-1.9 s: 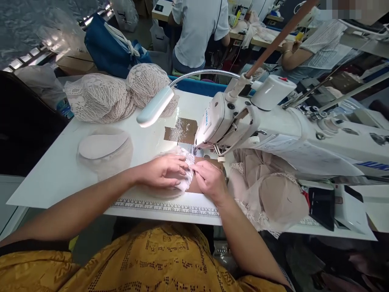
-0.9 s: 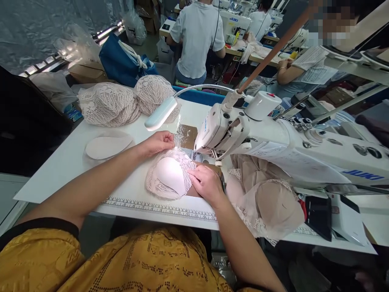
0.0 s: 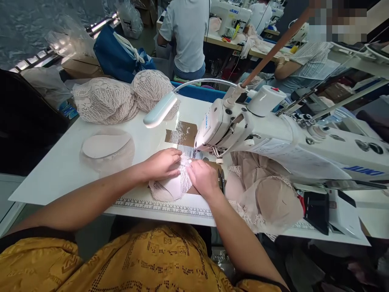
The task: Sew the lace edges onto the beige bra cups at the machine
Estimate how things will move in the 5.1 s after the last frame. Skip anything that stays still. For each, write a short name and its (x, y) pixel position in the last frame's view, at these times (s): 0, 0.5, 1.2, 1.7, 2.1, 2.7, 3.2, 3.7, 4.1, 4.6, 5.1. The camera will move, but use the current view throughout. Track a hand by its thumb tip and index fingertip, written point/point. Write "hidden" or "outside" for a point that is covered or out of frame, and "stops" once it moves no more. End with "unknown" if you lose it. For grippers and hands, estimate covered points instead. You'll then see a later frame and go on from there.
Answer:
beige lace bra cup: (171, 178) (174, 179) (173, 182) (174, 179) (174, 170) (168, 168) stops
left hand: (180, 171)/(181, 161) (179, 173)/(183, 164) (184, 169)/(191, 161) (186, 167)/(192, 156) (174, 166)/(188, 158) (186, 173)/(180, 176) (188, 182)/(189, 179) (188, 187)/(191, 180) (188, 187)/(191, 180) (188, 172)/(192, 166) (182, 171)/(191, 166)
right hand: (189, 167)/(191, 168) (199, 166)/(199, 168) (200, 170)/(191, 163) (200, 168)/(194, 159) (203, 171)/(194, 161) (205, 188)/(196, 181) (200, 190)/(190, 182) (200, 191)/(190, 181) (201, 188)/(193, 179) (202, 186)/(193, 177) (200, 183)/(193, 178)

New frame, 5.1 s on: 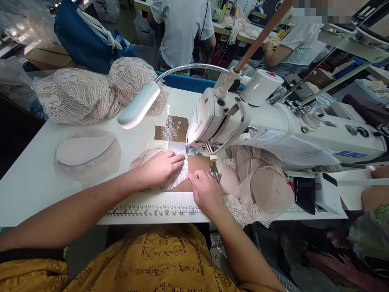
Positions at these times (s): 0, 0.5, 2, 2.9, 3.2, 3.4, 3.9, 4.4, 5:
beige lace bra cup: (161, 168) (161, 155) (161, 139) (164, 170) (163, 169) (163, 167) (164, 164) (165, 162) (166, 156)
right hand: (195, 180)/(187, 175) (195, 171)/(186, 167) (194, 162)/(185, 155) (193, 163)/(186, 157) (192, 165)/(184, 160) (193, 165)/(185, 159) (186, 169)/(184, 172) (191, 164)/(186, 156) (191, 163)/(186, 155)

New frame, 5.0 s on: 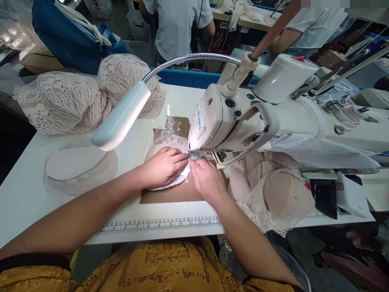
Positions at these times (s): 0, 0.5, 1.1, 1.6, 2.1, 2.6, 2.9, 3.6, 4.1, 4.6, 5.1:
beige lace bra cup: (167, 162) (168, 155) (167, 152) (167, 154) (164, 155) (162, 154) (162, 153) (160, 152) (159, 148) (150, 141) (142, 140)
left hand: (183, 169)/(189, 161) (182, 165)/(189, 158) (182, 173)/(188, 163) (182, 171)/(189, 165) (184, 173)/(190, 162) (184, 172)/(187, 161) (184, 174)/(189, 169) (183, 176)/(186, 173) (180, 163)/(185, 158) (170, 149)/(176, 144) (106, 147)/(95, 138)
right hand: (194, 168)/(188, 159) (196, 170)/(188, 161) (197, 168)/(190, 159) (198, 171)/(187, 161) (196, 169)/(189, 160) (198, 169)/(190, 160) (197, 172)/(187, 165) (196, 173)/(187, 169) (194, 170)/(187, 161) stops

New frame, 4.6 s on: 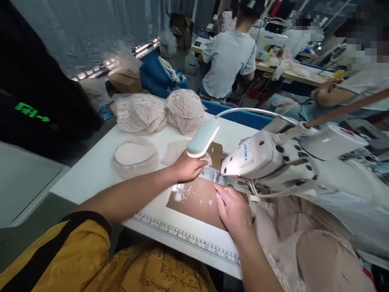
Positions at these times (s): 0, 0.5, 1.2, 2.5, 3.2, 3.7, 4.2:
beige lace bra cup: (134, 156) (134, 160) (192, 211) (195, 197) (193, 190) (194, 185) (193, 185)
left hand: (203, 167)/(207, 164) (157, 150)/(151, 140) (197, 194)/(206, 183) (208, 195)/(217, 180) (211, 195)/(213, 189) (208, 185)/(213, 181) (207, 191)/(218, 190)
right hand: (219, 193)/(214, 185) (219, 194)/(214, 185) (228, 196)/(220, 194) (218, 192)/(216, 182) (224, 197)/(214, 188) (224, 195)/(215, 183) (224, 194)/(215, 184)

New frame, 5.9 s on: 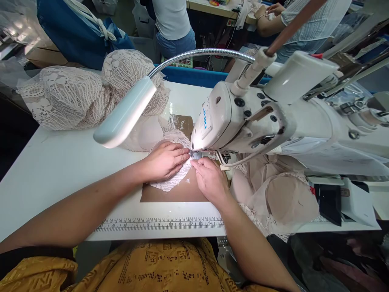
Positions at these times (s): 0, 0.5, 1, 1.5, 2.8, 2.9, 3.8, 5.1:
left hand: (184, 165)/(191, 157) (181, 172)/(188, 160) (178, 169)/(187, 166) (179, 167)/(185, 167) (182, 162)/(178, 165) (183, 166)/(182, 164) (181, 175)/(190, 164) (184, 172)/(191, 166)
right hand: (198, 168)/(189, 161) (199, 169)/(189, 161) (198, 171)/(189, 167) (197, 173)/(187, 167) (200, 171)/(189, 164) (200, 173)/(188, 165) (201, 172)/(189, 165) (196, 180)/(187, 180)

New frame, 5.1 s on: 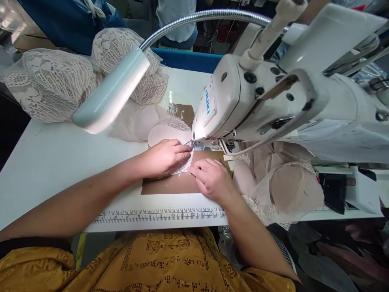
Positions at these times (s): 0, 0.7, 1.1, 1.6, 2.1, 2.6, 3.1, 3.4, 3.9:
beige lace bra cup: (170, 148) (169, 146) (168, 142) (168, 139) (166, 157) (165, 156) (163, 150) (163, 150) (163, 147)
left hand: (185, 163)/(193, 157) (183, 160)/(192, 155) (181, 157)/(192, 152) (182, 153)/(191, 146) (182, 162)/(182, 156) (184, 167)/(192, 158) (184, 162)/(192, 153) stops
right hand: (197, 171)/(189, 172) (201, 165)/(191, 161) (203, 161)/(192, 150) (202, 161)/(192, 152) (206, 160)/(197, 151) (202, 164)/(191, 158) (201, 167)/(192, 162) (202, 172)/(193, 169) (201, 169)/(192, 163)

